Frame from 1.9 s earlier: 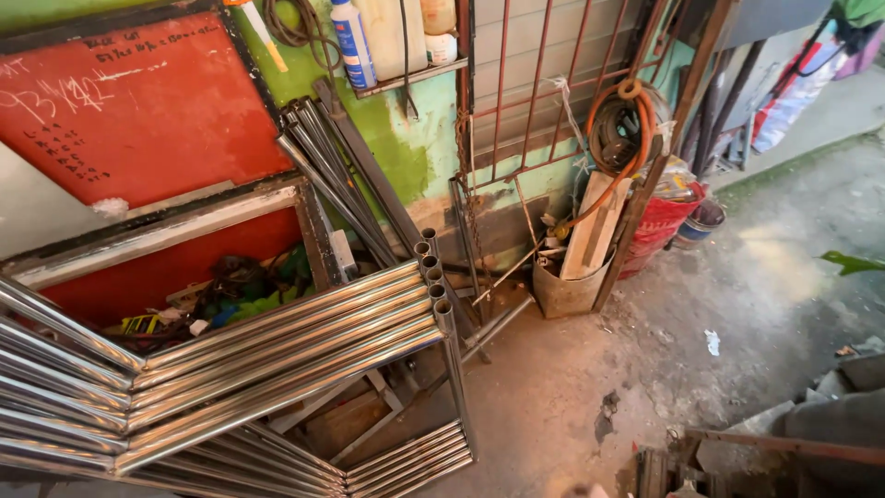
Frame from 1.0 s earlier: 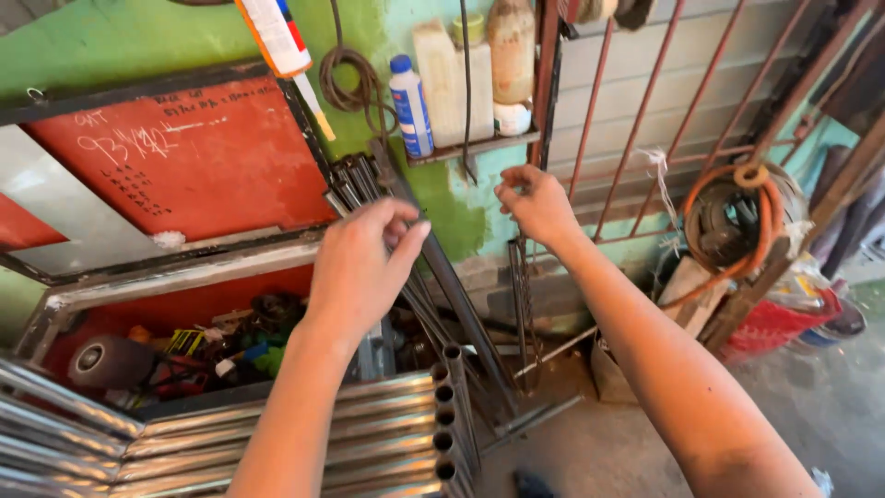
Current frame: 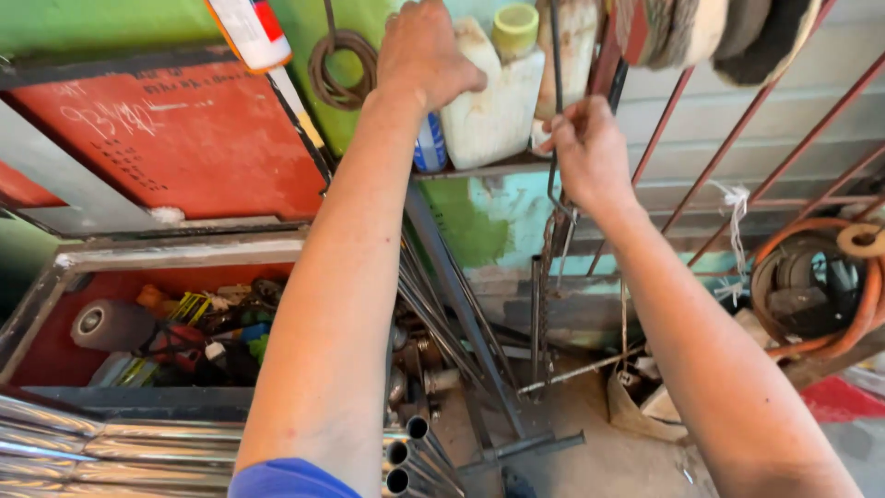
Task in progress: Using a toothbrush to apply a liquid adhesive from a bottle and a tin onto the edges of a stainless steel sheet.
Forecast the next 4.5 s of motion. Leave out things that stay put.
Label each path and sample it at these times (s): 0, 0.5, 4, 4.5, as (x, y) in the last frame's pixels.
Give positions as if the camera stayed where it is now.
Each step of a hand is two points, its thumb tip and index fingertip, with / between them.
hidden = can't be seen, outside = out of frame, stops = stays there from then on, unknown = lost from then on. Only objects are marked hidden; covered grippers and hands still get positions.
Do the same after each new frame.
yellowed white plastic bottle: (491, 102) hidden hidden outside
yellow bottle cap: (514, 28) hidden hidden outside
metal-framed cabinet door: hidden hidden (646, 284) (574, 163)
left hand: (474, 87)/(444, 37) (403, 336)/(393, 301) unknown
right hand: (561, 120)/(567, 120) (573, 241)/(578, 247) outside (734, 193)/(728, 188)

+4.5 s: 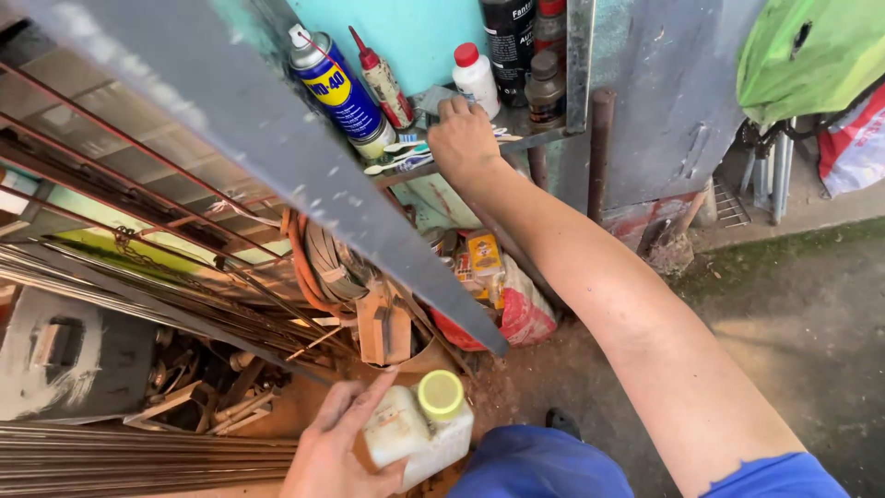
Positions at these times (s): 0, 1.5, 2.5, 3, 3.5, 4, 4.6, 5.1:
yellowed white plastic bottle: (418, 436) outside outside outside (774, 116) (425, 190) (208, 251) (180, 293)
yellow bottle cap: (440, 393) outside outside outside (654, 236) (423, 263) (283, 305) (265, 429)
yellow and green toothbrush: hidden hidden outside outside (661, 106) (358, 169) (170, 246) (134, 286)
left hand: (398, 466)/(390, 366) outside outside outside (806, 148)/(752, 107) (418, 215)/(386, 177) (197, 271)/(169, 257) (169, 380)/(168, 409)

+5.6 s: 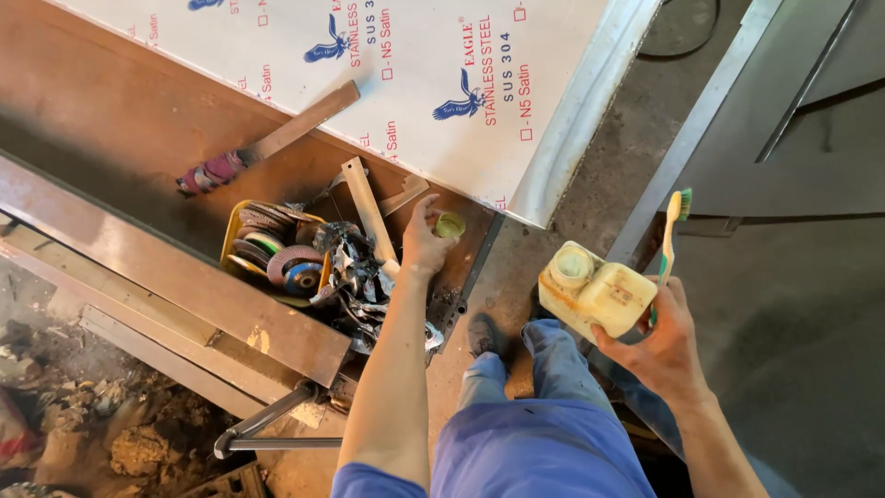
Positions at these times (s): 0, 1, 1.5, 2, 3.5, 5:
yellowed white plastic bottle: (596, 292) (640, 286) (671, 292) (726, 214) (631, 185) (566, 208)
yellow bottle cap: (448, 225) (459, 253) stops
yellow and green toothbrush: (668, 246) (702, 263) (828, 318) outside (879, 376) (668, 255)
left hand: (455, 239)/(437, 198) (644, 347)/(594, 282) (668, 344)/(635, 275) (668, 268)/(733, 210) (600, 232)/(626, 190) (552, 246)/(541, 202)
right hand: (595, 327)/(621, 287) (608, 334)/(649, 322) (760, 375)/(786, 375) outside outside (696, 290)/(705, 293)

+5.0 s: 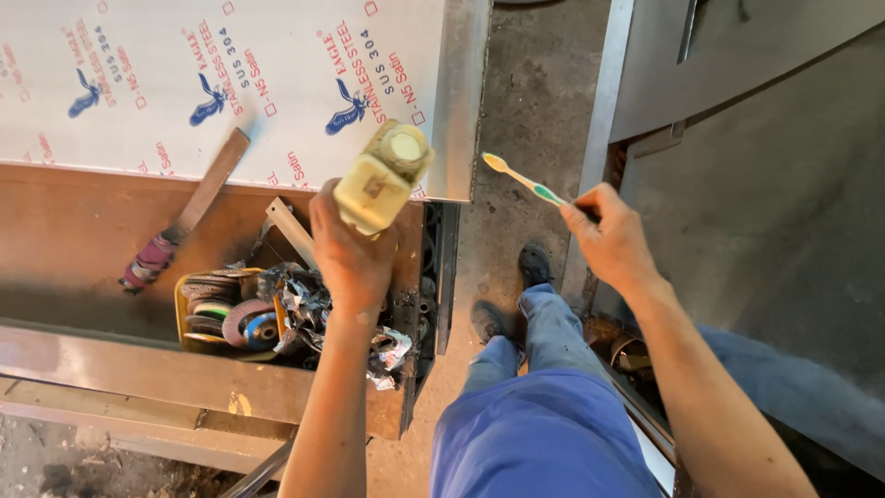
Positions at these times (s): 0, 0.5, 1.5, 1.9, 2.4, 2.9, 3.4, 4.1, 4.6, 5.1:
yellowed white plastic bottle: (383, 176) (331, 204) (328, 210) (329, 202) (334, 256) (365, 151) (382, 30) outside outside outside
yellow and green toothbrush: (530, 184) (504, 171) (496, 122) (490, 194) (491, 246) (503, 109) outside outside outside outside
left hand: (392, 217)/(348, 179) (357, 239)/(303, 212) (355, 231)/(301, 218) (359, 227)/(303, 214) (360, 282)/(307, 266) (392, 177)/(336, 160) (415, 49)/(347, 39) (410, 18)/outside outside outside
right hand: (565, 208)/(578, 208) (525, 193)/(532, 203) (513, 149)/(519, 161) (508, 216)/(513, 224) (509, 269)/(513, 276) (518, 138)/(523, 149) outside/(537, 11) outside outside outside

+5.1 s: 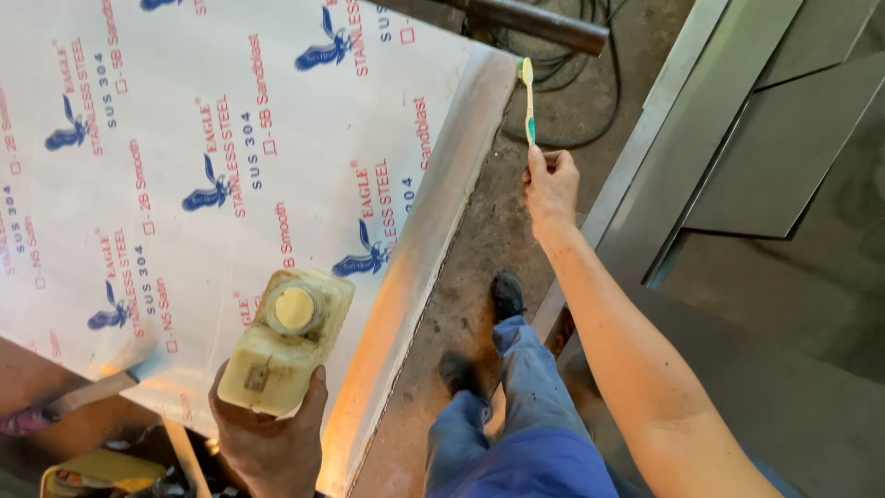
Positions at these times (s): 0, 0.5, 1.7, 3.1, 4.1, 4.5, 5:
yellowed white plastic bottle: (285, 343) (242, 443) outside outside (358, 286) (399, 221) (461, 144)
yellow and green toothbrush: (530, 111) (473, 256) (443, 299) (412, 407) (557, 92) (582, 44) (611, 39)
left hand: (318, 376)/(246, 358) (275, 475)/(192, 462) outside outside (387, 325)/(351, 275) (427, 263)/(376, 218) (466, 186)/(420, 131)
right hand: (532, 151)/(535, 166) (481, 289)/(485, 301) (457, 329)/(468, 340) (424, 441)/(430, 447) (559, 131)/(558, 151) (581, 83)/(579, 103) (624, 92)/(620, 100)

